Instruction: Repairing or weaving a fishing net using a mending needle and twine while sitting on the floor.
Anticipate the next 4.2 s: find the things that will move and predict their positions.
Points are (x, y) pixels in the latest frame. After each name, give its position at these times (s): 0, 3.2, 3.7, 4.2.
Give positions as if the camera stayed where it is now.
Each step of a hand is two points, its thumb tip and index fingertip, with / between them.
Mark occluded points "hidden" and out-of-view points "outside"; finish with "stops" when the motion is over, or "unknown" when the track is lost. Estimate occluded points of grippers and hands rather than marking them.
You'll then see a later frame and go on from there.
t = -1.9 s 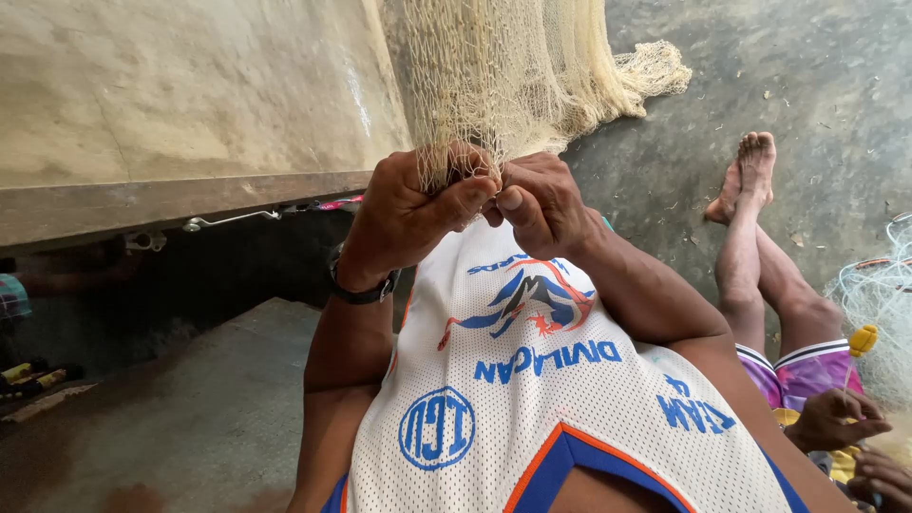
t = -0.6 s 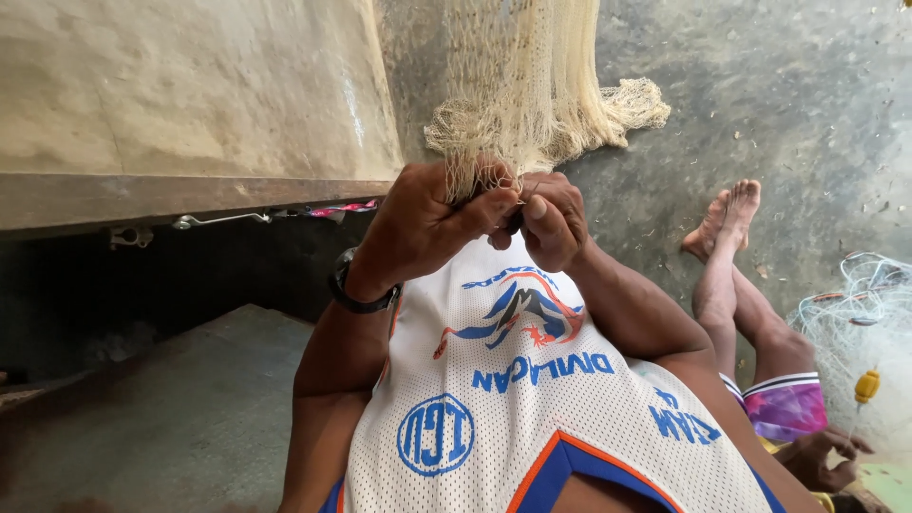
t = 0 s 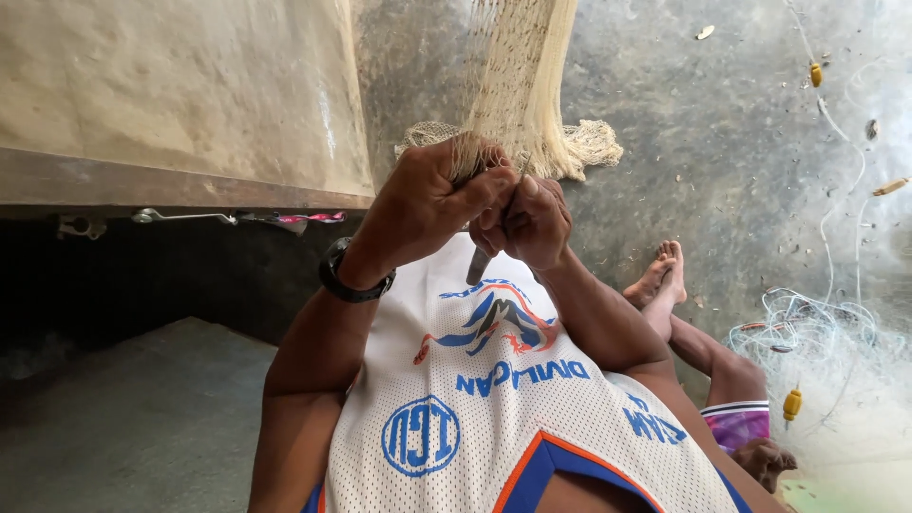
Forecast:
cream fishing net: (516, 93) hidden (413, 26) (338, 49)
gray mending needle: hidden (695, 264) (547, 259) (379, 24)
wooden-handled knife: (480, 261) (662, 248) hidden hidden
right hand: (532, 180)/(483, 223) (678, 267)/(680, 271) (536, 276)/(541, 272) (353, 46)/(352, 25)

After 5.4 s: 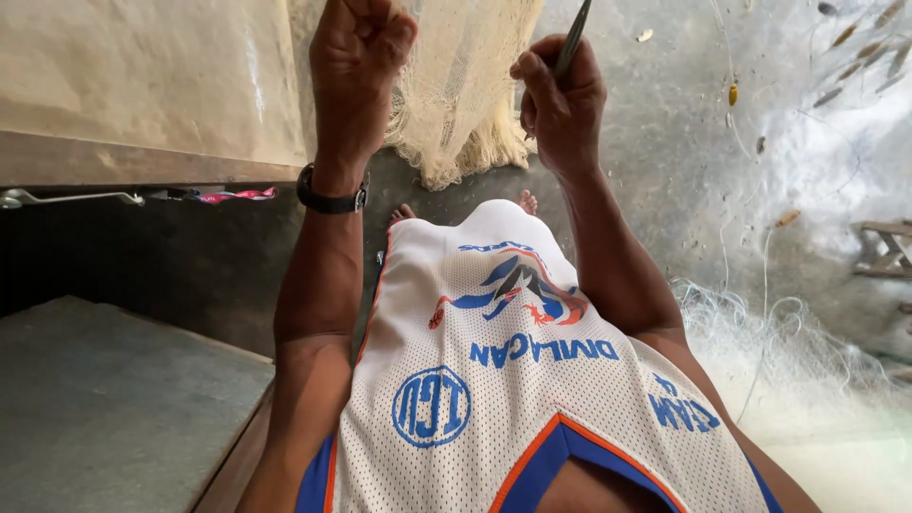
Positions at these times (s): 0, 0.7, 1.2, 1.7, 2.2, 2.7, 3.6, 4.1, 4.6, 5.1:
cream fishing net: (456, 86) (461, 87) (470, 65) (484, 72) (483, 68) (486, 66) (480, 71) (483, 83) stops
gray mending needle: (573, 38) (534, 35) (546, 14) (551, 27) (550, 28) (556, 31) (541, 81) (548, 88) (561, 74) (558, 84)
left hand: (408, 22)/(391, 33) (412, 35)/(407, 38) (410, 16)/(405, 6) (433, 20)/(428, 18) (434, 27)/(429, 27) (425, 25)/(399, 12) (433, 27)/(416, 4) (407, 37)/(430, 30) (426, 52)/(432, 41) (431, 44)/(421, 29)
right hand: (527, 56)/(534, 64) (491, 51)/(504, 47) (501, 34)/(513, 29) (505, 43)/(520, 43) (504, 43)/(518, 45) (514, 41)/(527, 45) (508, 88)/(519, 91) (513, 98)/(521, 101) (524, 88)/(531, 95) (521, 98)/(528, 103)

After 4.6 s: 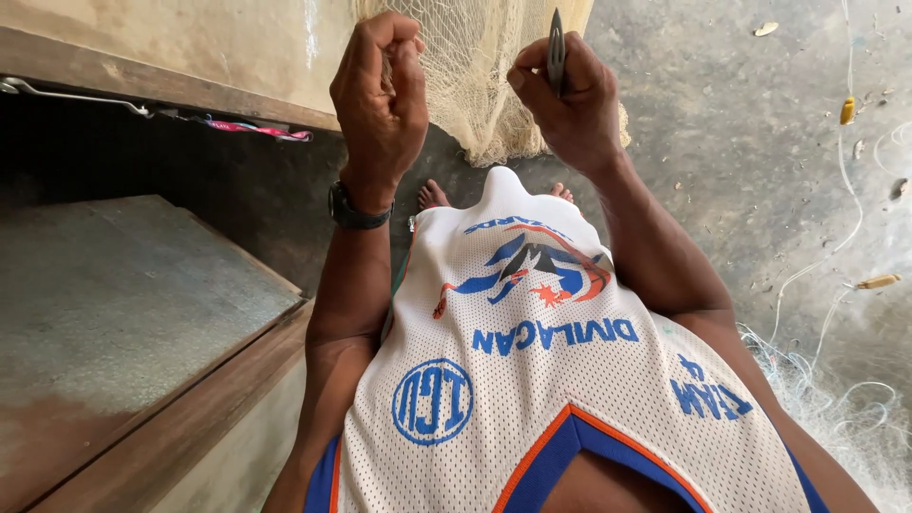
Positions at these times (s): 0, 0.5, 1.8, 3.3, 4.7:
cream fishing net: (477, 71) (480, 71) (492, 30) (485, 50) (465, 72)
gray mending needle: (556, 51) (554, 62) (464, 73) outside (501, 59)
left hand: (409, 44)/(414, 32) (418, 35)/(405, 21) (452, 81)/(444, 67) (431, 71)/(427, 66) (454, 89)/(451, 81)
right hand: (519, 71)/(526, 77) (517, 82)/(525, 86) (478, 85)/(470, 61) outside (486, 83)/(480, 51)

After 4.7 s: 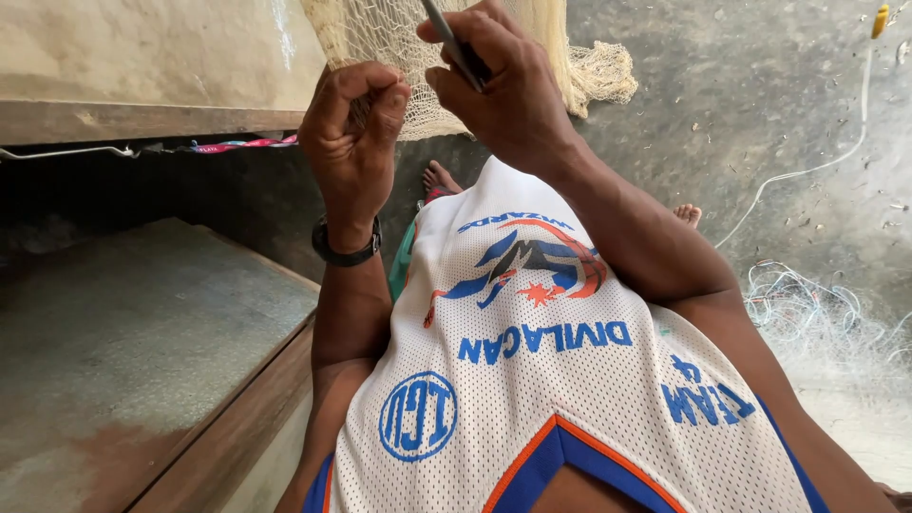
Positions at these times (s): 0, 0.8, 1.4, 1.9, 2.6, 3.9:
cream fishing net: (410, 64) (420, 65) (464, 47) (473, 51) (468, 27) (490, 32)
gray mending needle: (450, 43) (464, 53) (451, 72) (475, 100) (457, 83) (508, 181)
left hand: (400, 86)/(396, 78) (390, 101)/(383, 97) (396, 105)/(387, 101) (392, 76)/(391, 70) (367, 61)/(372, 59) (412, 119)/(409, 114)
right hand: (439, 71)/(424, 37) (445, 99)/(427, 67) (416, 108)/(417, 107) (445, 127)/(452, 139) (428, 111)/(434, 126) (475, 201)/(468, 202)

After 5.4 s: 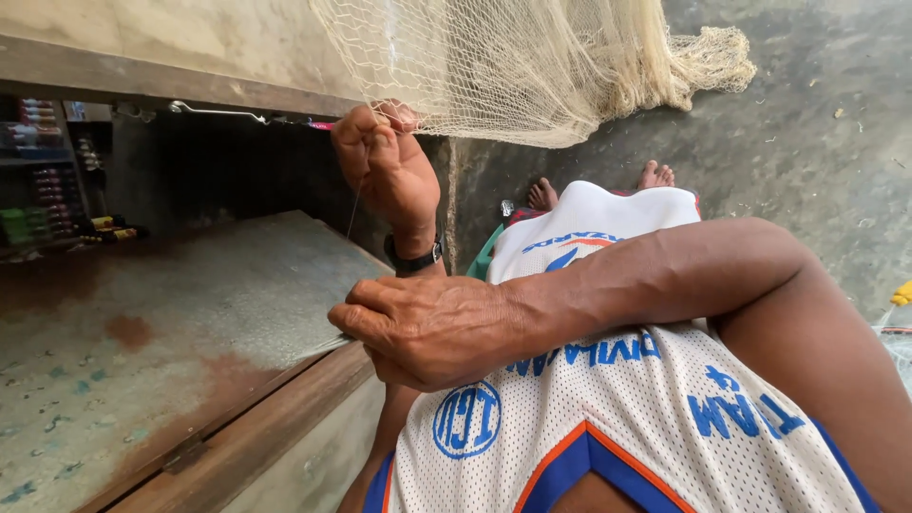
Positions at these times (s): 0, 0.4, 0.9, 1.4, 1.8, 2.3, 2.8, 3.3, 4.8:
cream fishing net: (520, 71) (527, 71) (528, 63) (502, 43) (483, 37) (495, 4) (493, 66) (482, 56) (544, 43)
gray mending needle: (325, 346) (332, 346) (320, 351) (473, 135) (452, 122) (414, 113) (483, 145) (481, 148) (512, 209)
left hand: (383, 129)/(381, 130) (403, 132)/(399, 132) (418, 130)/(418, 131) (414, 132)/(412, 131) (425, 140)/(426, 140) (460, 142)/(448, 117) (451, 125)/(454, 122) (452, 122)/(456, 118) (475, 102)/(473, 97)
right hand: (371, 345)/(336, 321) (367, 353)/(333, 331) (366, 349)/(324, 320) (492, 159)/(474, 130) (486, 129)/(472, 113) (421, 131)/(415, 107) (517, 125)/(504, 105) (498, 140)/(497, 127) (532, 213)/(513, 190)

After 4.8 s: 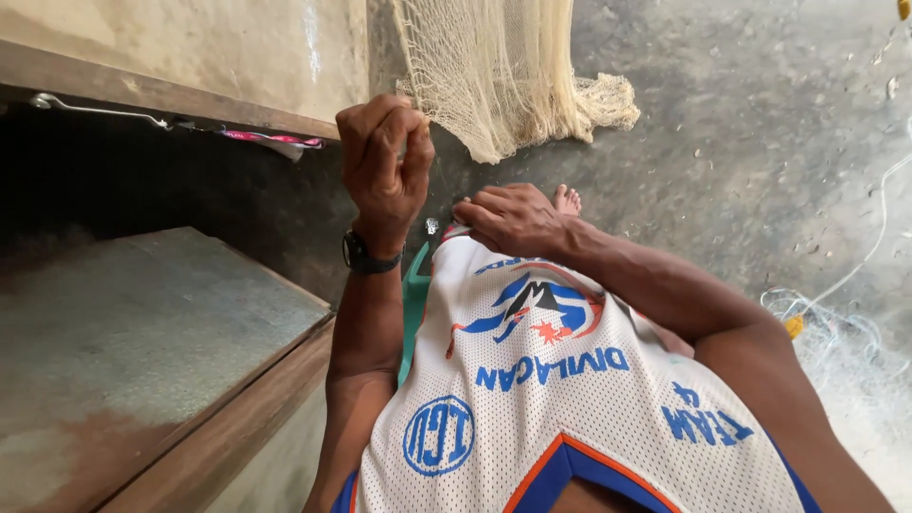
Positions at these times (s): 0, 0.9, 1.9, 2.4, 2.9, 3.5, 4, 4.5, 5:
cream fishing net: (492, 71) (482, 50) (472, 102) (442, 91) (448, 72) (444, 92) (482, 86) (495, 82) (472, 83)
gray mending needle: (452, 227) (457, 107) (516, 94) (430, 134) (414, 201) (682, 145) (524, 239) (433, 294) (374, 319)
left hand: (424, 121)/(422, 115) (399, 125)/(398, 121) (413, 118)/(415, 114) (395, 143)/(396, 138) (405, 139)/(404, 136) (374, 142)/(381, 142) (381, 121)/(388, 116) (402, 137)/(402, 137) (425, 123)/(414, 124)
right hand: (472, 231)/(452, 209) (498, 116)/(481, 89) (521, 104)/(509, 70) (462, 112)/(447, 113) (450, 189)/(424, 171) (616, 175)/(612, 174) (497, 218)/(486, 211) (440, 274)/(443, 266) (413, 303)/(385, 281)

